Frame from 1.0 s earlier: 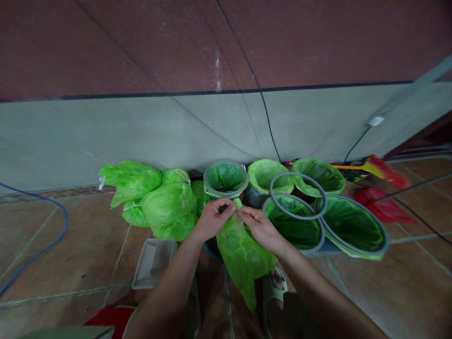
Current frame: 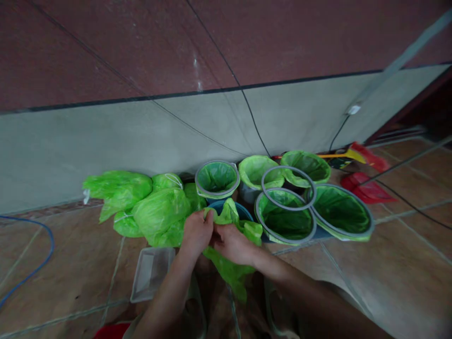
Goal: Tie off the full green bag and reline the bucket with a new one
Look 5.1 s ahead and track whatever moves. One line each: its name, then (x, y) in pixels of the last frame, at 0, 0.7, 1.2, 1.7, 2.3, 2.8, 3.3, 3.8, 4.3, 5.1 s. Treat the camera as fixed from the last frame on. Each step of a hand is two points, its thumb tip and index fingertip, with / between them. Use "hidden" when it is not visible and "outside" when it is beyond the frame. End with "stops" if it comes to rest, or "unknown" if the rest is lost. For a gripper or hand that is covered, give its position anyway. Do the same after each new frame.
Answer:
empty green plastic trash bag: (230, 258) (208, 278) (198, 273) (194, 233) (197, 219) (192, 217) (203, 212) (203, 236) (201, 249) (167, 229)
left hand: (215, 211)/(212, 222) (180, 266)/(191, 281) (163, 238)/(169, 252) (131, 203)/(133, 203) (140, 194)/(140, 196) (133, 196)/(135, 202) (140, 196)/(142, 205) (192, 195)/(188, 181) (214, 201)/(217, 193) (129, 193)/(121, 188)
right hand: (214, 240)/(210, 241) (233, 217)/(231, 204) (242, 233)/(236, 225) (266, 187)/(264, 186) (271, 179)/(271, 180) (264, 194)/(263, 188) (286, 172)/(287, 177) (241, 194)/(239, 196) (225, 218)/(219, 200) (224, 227)/(222, 223)

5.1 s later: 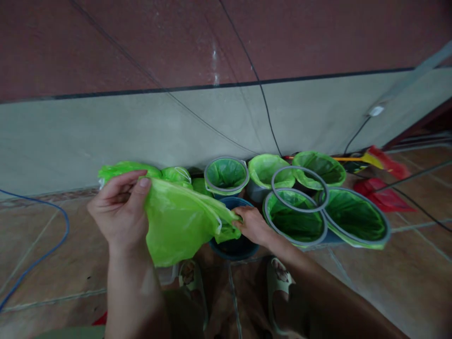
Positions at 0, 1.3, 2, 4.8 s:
empty green plastic trash bag: (181, 218) (166, 225) (162, 226) (251, 208)
left hand: (150, 180)/(143, 173) (95, 195)/(85, 192) (113, 183)/(111, 184) (192, 185)/(191, 180)
right hand: (234, 222)/(231, 218) (243, 224)/(232, 201) (249, 222)/(244, 214) (301, 179)/(308, 176)

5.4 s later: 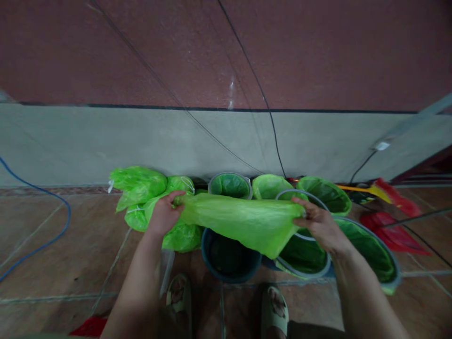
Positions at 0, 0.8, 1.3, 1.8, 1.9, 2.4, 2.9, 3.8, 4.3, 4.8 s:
empty green plastic trash bag: (244, 221) (246, 230) (255, 226) (234, 223) (231, 223) (231, 224) (229, 218) (237, 216) (259, 223) (235, 244)
left hand: (184, 207)/(186, 194) (182, 195)/(181, 195) (209, 218)/(209, 211) (188, 206)/(177, 195) (186, 205)/(177, 195) (179, 205)/(170, 196) (176, 204)/(176, 197) (180, 209)/(181, 215) (211, 242)/(211, 237) (229, 254)/(231, 238)
right hand: (291, 219)/(289, 201) (302, 200)/(305, 205) unknown

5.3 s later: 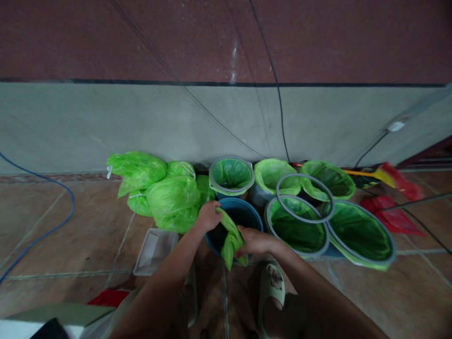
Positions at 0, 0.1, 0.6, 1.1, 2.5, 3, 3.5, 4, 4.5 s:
empty green plastic trash bag: (232, 239) (234, 243) (231, 229) (233, 234) (240, 240) (252, 241) (253, 245) (247, 239) (240, 245)
left hand: (219, 213)/(221, 206) (220, 215)/(225, 207) (229, 224)/(228, 216) (213, 209)/(217, 209) unknown
right hand: (236, 257)/(232, 237) (232, 233)/(232, 224) (241, 215)/(238, 217) (251, 228)/(250, 210) (249, 215)/(243, 215) (264, 217)/(264, 219) (244, 217)/(238, 211) (260, 207)/(259, 212) (247, 216)/(246, 204)

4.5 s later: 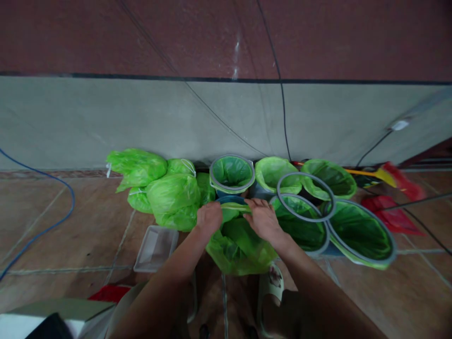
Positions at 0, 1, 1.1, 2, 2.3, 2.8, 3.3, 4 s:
left hand: (218, 209)/(217, 212) (222, 212)/(222, 213) (224, 213)/(225, 214) (224, 212)/(222, 215) (217, 208)/(216, 211) (222, 210)/(225, 208) (232, 212)/(235, 210) (222, 210)/(227, 208)
right hand: (248, 214)/(247, 202) (243, 215)/(242, 195) (239, 217)/(237, 199) (250, 205)/(246, 206) (264, 204)/(262, 210) (251, 216)/(250, 199) (254, 205)/(251, 208) (248, 208)/(243, 210)

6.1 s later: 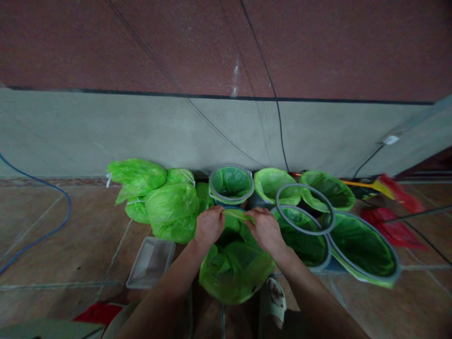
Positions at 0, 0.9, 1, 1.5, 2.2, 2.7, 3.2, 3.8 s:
empty green plastic trash bag: (237, 262) (239, 260) (238, 258) (241, 249) (244, 251) (246, 257) stops
left hand: (222, 213)/(223, 214) (221, 217)/(224, 214) (219, 216)/(221, 213) (218, 215)/(219, 209) (212, 217)/(215, 213) (226, 219)/(228, 215) (212, 214)/(212, 216) (216, 219)/(220, 214)
right hand: (248, 221)/(245, 217) (244, 218)/(241, 222) (248, 215)/(245, 220) (258, 226)/(258, 205) (265, 221)/(266, 228) (243, 223)/(240, 215) (269, 224)/(271, 230) (264, 213)/(260, 215)

